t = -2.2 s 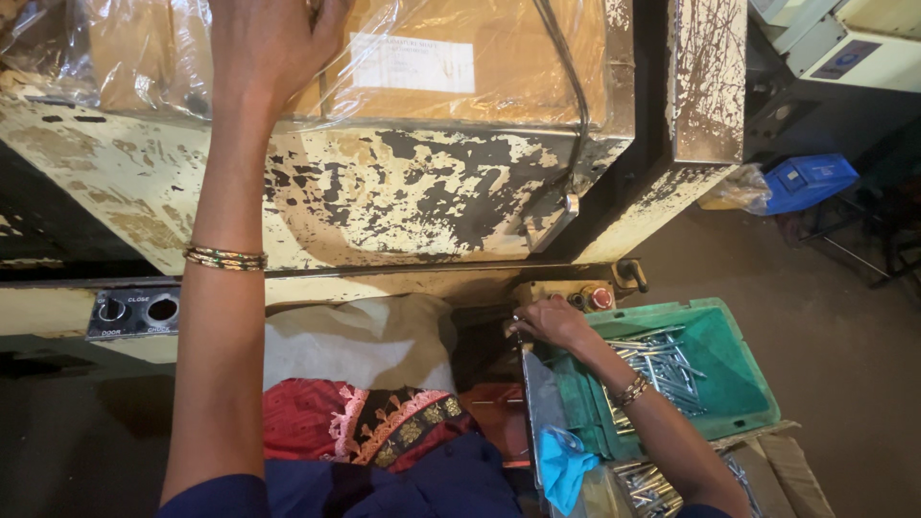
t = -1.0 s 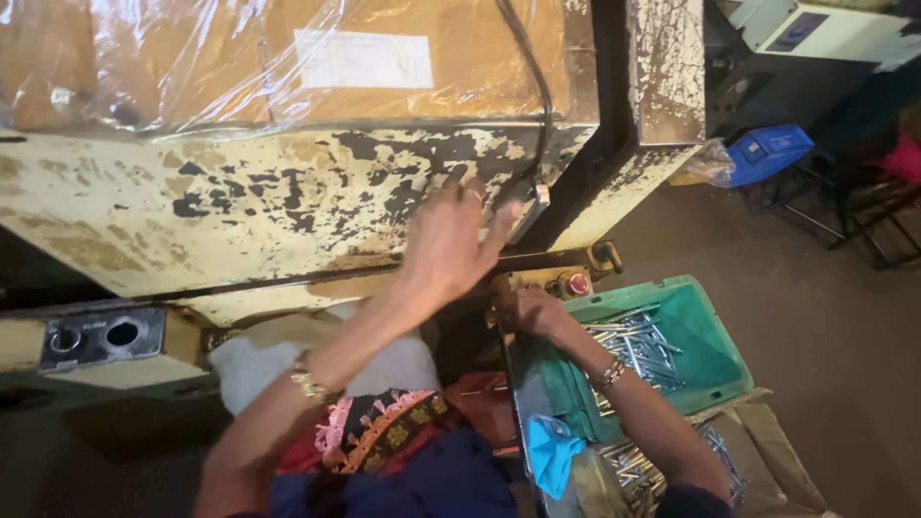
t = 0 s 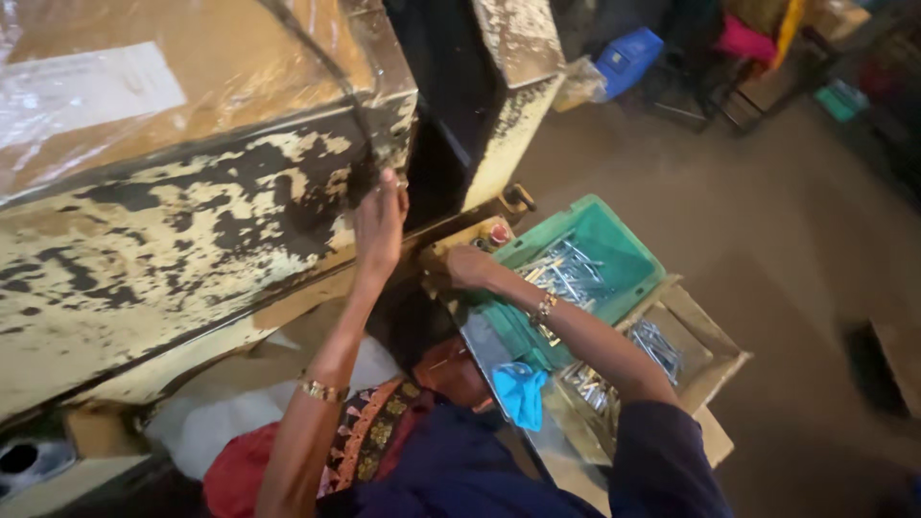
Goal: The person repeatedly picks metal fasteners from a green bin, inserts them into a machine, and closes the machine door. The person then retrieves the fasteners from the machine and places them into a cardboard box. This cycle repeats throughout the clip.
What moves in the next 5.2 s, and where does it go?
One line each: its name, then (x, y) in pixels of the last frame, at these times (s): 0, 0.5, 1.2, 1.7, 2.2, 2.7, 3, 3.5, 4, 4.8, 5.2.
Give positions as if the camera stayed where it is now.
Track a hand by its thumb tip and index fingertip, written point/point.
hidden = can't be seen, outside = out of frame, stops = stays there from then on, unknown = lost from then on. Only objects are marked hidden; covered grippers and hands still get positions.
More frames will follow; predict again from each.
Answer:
sliding machine door with peeling paint: (180, 165) outside outside outside outside outside outside outside outside outside outside
black rotary switch knob: outside outside outside outside outside outside outside outside outside (12, 467) outside
metal pin fastener: (421, 288) (426, 279) (179, 48) (167, 33) (169, 3) (136, 25) (133, 21) (118, 12) hidden hidden hidden
metal pin fastener: hidden hidden (119, 15) (126, 17) (154, 19) (168, 33) (153, 17) (181, 36) (171, 28) (153, 14) (142, 16)
left hand: (383, 174)/(397, 215) (45, 289)/(115, 318) outside/(25, 350) outside/(33, 365) outside/(16, 359) outside/(16, 363) outside/(15, 362) outside/(11, 349) (44, 314)/(40, 322) (45, 479)/(33, 472) (11, 467)/outside
right hand: (434, 286)/(433, 277) (426, 285)/(423, 278) (147, 30)/(138, 29) outside (196, 3)/outside (179, 6)/(157, 20) outside/(140, 2) (126, 6)/(142, 4) (123, 19)/(125, 21) (124, 11)/outside (102, 3)/(101, 3)

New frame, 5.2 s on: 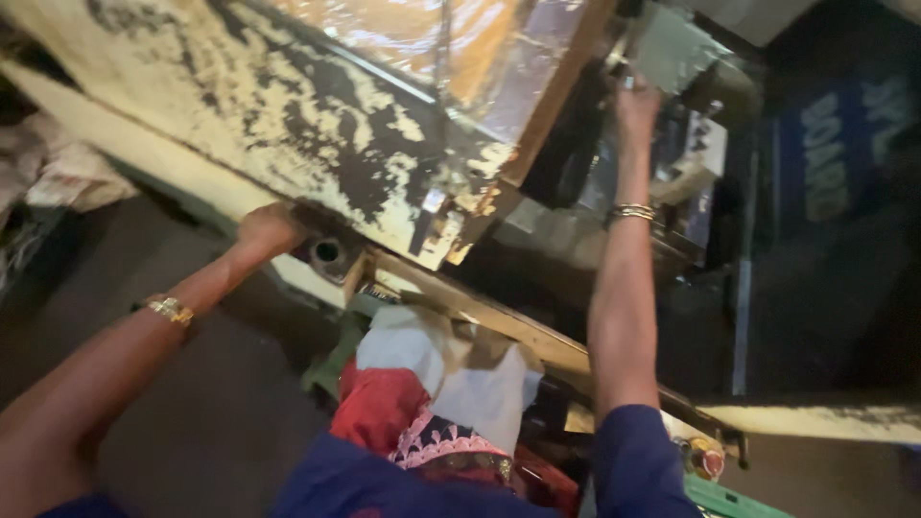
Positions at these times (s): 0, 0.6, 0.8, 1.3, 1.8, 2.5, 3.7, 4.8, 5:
sliding machine door with peeling paint: (317, 72) (317, 72) (433, 144) (503, 207) (618, 227) (672, 276) (598, 186) stops
metal pin fastener: (629, 82) (612, 145) (633, 301) (698, 417) (721, 421) hidden hidden hidden hidden
left hand: (302, 238)/(298, 231) (413, 254)/(416, 246) (399, 228)/(401, 228) (471, 257)/(458, 257) (663, 345)/(631, 343) (709, 357)/(687, 354) (666, 92)/(642, 17) (663, 89)/(628, 58) (661, 89)/(613, 72)
right hand: (618, 61)/(614, 59) (591, 147)/(607, 127) (622, 313)/(637, 302) (680, 429)/(701, 433) (695, 425)/(695, 416) outside (735, 103)/(800, 61) (753, 98)/(788, 71) (750, 98)/(779, 95)

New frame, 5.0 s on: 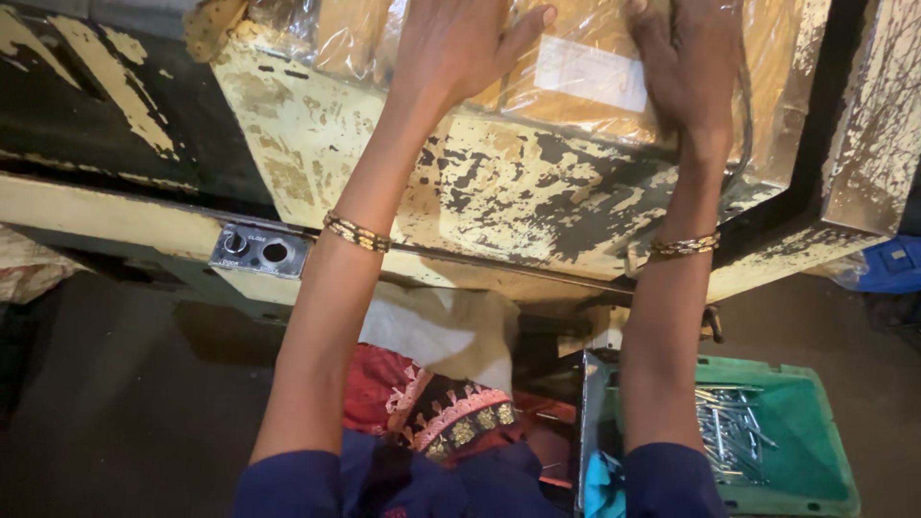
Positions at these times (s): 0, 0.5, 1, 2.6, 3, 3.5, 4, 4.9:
left hand: (547, 18)/(498, 11) (544, 15)/(497, 9) (541, 14)/(501, 2) (545, 10)/outside (543, 13)/outside (540, 14)/outside stops

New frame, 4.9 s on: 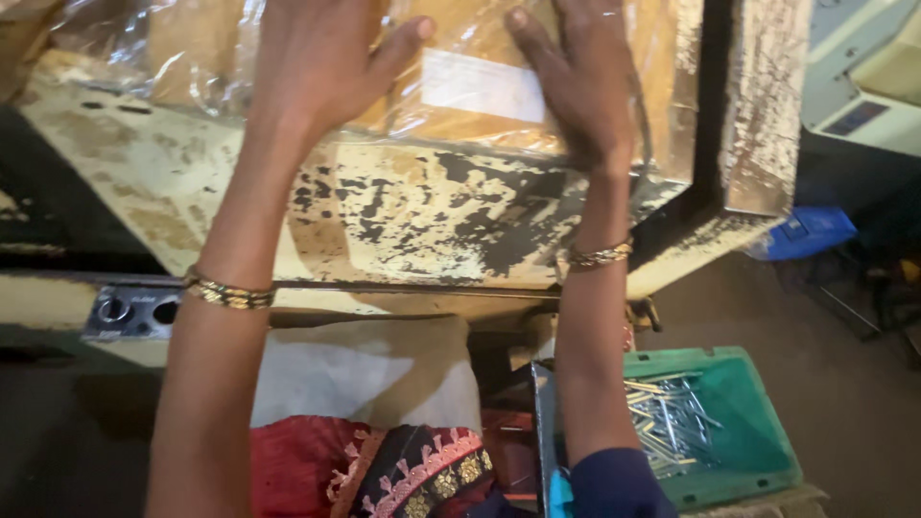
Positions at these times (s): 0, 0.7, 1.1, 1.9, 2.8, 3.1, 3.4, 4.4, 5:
sliding machine door with peeling paint: (410, 147) (410, 147) (410, 147) (405, 164) (235, 112) (190, 120) (282, 156) (53, 98) (141, 118)
metal pin fastener: hidden hidden hidden hidden hidden hidden hidden (434, 19) (449, 32)
metal pin fastener: hidden hidden hidden hidden hidden (672, 408) (671, 322) (448, 87) (474, 55)
left hand: (426, 31)/(378, 20) (429, 41)/(379, 28) (569, 242)/(541, 241) (595, 241)/(586, 280) (262, 182)/(290, 234) (244, 203)/(269, 253) (255, 213)/(275, 249) (266, 225)/(291, 252) (262, 232)/(293, 260)
right hand: (515, 23)/outside (624, 109)/(649, 67) (680, 375)/(695, 390) (633, 438)/(648, 423) (646, 446)/(647, 432) (664, 393)/(663, 389) (699, 312)/(683, 298) (453, 74)/(437, 72) (473, 29)/(458, 30)

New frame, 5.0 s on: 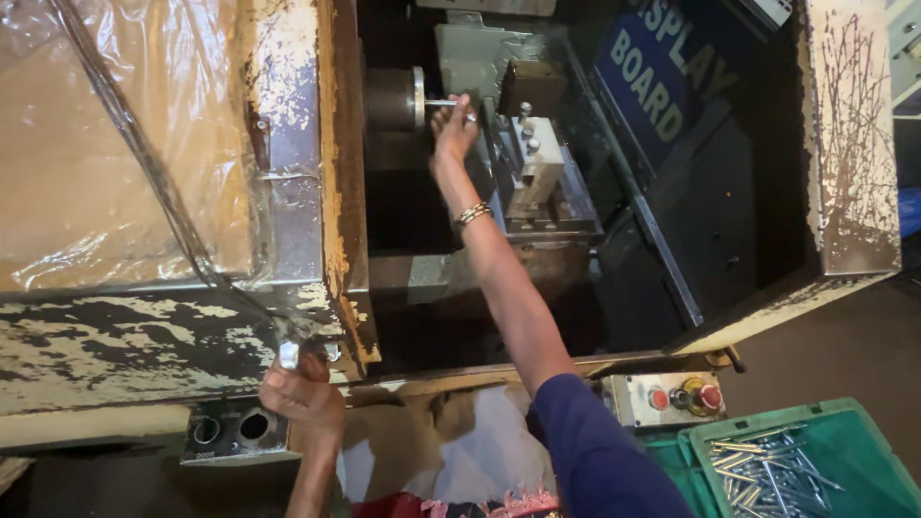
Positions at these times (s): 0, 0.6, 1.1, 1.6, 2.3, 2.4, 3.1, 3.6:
sliding machine door with peeling paint: (151, 281) (103, 291) (83, 304) (140, 284) (146, 276) (146, 276) (146, 276) (286, 330)
black rotary switch knob: (206, 429) (206, 429) (206, 429) (206, 429) (222, 421) (216, 415) hidden hidden
metal pin fastener: (440, 102) (445, 106) (458, 118) hidden hidden hidden (439, 120) (674, 359)
metal pin fastener: (471, 117) (431, 102) (428, 102) hidden hidden hidden hidden hidden
left hand: (273, 368)/(312, 378) (266, 375)/(305, 373) (262, 375)/(305, 375) (324, 346)/(337, 341) (226, 422)/(219, 421) (226, 427)/(215, 419) (272, 395)/(261, 389) (264, 380)/(257, 377)
right hand: (465, 93)/(450, 96) (454, 88)/(438, 98) (446, 96)/(447, 93) (430, 82)/(432, 78) (405, 104)/(415, 91) (407, 100)/(417, 88) (423, 120)/(433, 98) (649, 370)/(666, 359)

